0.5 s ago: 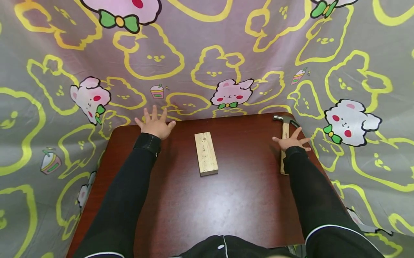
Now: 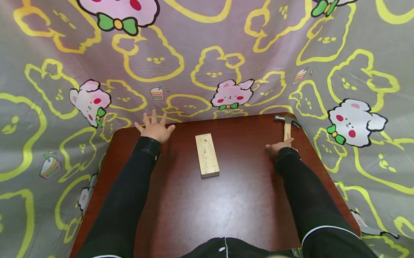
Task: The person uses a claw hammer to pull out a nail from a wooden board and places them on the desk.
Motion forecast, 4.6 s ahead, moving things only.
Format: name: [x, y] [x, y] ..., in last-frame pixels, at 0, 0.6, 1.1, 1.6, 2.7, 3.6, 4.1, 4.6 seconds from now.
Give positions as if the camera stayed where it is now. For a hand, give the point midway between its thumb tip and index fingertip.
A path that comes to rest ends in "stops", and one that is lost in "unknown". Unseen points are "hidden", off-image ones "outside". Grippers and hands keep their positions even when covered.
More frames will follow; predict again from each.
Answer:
claw hammer with wooden handle: [287, 138] [286, 139] [292, 141] [293, 141] [302, 122] [258, 115] [232, 127] [227, 134]
left hand: [166, 119] [166, 120] [166, 122] [166, 125] [166, 124] [171, 111] [176, 109] [190, 124]
right hand: [276, 141] [283, 152] [290, 151] [291, 156] [301, 134] [270, 121] [252, 126] [247, 128]

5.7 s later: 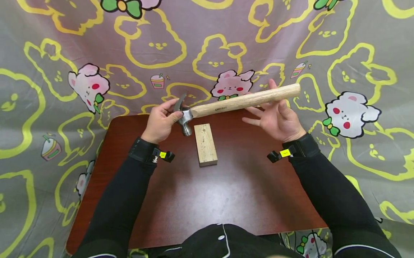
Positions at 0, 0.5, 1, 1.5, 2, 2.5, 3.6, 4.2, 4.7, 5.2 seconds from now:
claw hammer with wooden handle: [238, 102] [243, 100] [244, 102] [242, 103] [240, 105] [243, 108] [237, 120] [227, 134] [217, 135] [210, 130]
light wooden board: [206, 145] [206, 145] [206, 145] [206, 145] [206, 145] [206, 145] [211, 148] [212, 151] stops
left hand: [180, 106] [188, 115] [195, 121] [197, 124] [199, 130] [195, 145] [205, 164] stops
right hand: [272, 89] [259, 80] [241, 90] [234, 97] [230, 101] [232, 104] [228, 113] [216, 121] [204, 121] [196, 118]

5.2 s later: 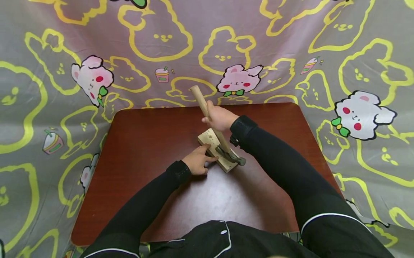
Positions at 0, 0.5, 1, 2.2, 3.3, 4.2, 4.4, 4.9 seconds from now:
claw hammer with wooden handle: [215, 128] [212, 123] [213, 122] [212, 121] [212, 127] [216, 126] [217, 127] [230, 127]
left hand: [209, 164] [209, 163] [209, 163] [209, 161] [205, 156] stops
right hand: [201, 115] [199, 110] [202, 109] [190, 87] [190, 91] [194, 92] [197, 93] [223, 100]

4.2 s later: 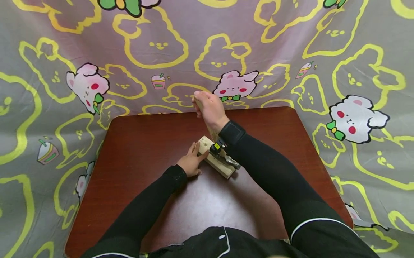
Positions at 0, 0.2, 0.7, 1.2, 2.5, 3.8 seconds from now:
claw hammer with wooden handle: [213, 132] [213, 133] [227, 133] [238, 136] [246, 132] [266, 94]
small metal nail: hidden hidden hidden hidden [220, 141] [217, 118]
left hand: [203, 161] [203, 161] [202, 161] [202, 161] [202, 161] [209, 127]
right hand: [190, 98] [193, 100] [219, 106] [240, 112] [242, 118] [260, 74]

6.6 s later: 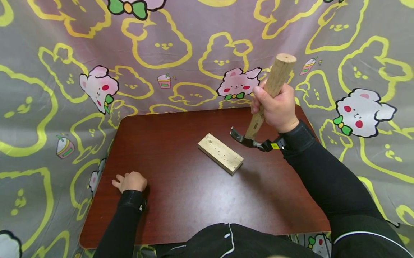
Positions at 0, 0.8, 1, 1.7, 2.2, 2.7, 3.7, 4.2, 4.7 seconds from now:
claw hammer with wooden handle: [265, 104] [266, 106] [267, 106] [265, 109] [259, 110] [250, 113] [246, 116] [241, 117] [235, 117]
left hand: [137, 181] [138, 181] [139, 183] [146, 162] [178, 114] [213, 113] [230, 120] [235, 129] [231, 129]
right hand: [254, 93] [254, 95] [255, 96] [253, 98] [246, 100] [237, 102] [232, 106] [227, 105] [221, 104]

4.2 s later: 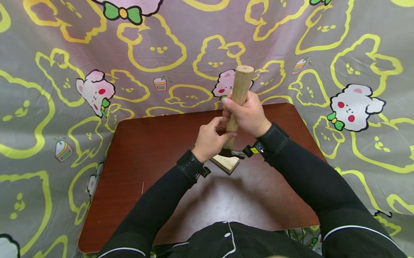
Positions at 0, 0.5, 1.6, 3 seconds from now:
claw hammer with wooden handle: [235, 115] [230, 115] [186, 136] [173, 175]
left hand: [230, 127] [227, 127] [186, 139] [171, 175]
right hand: [221, 104] [215, 102] [252, 95] [274, 81]

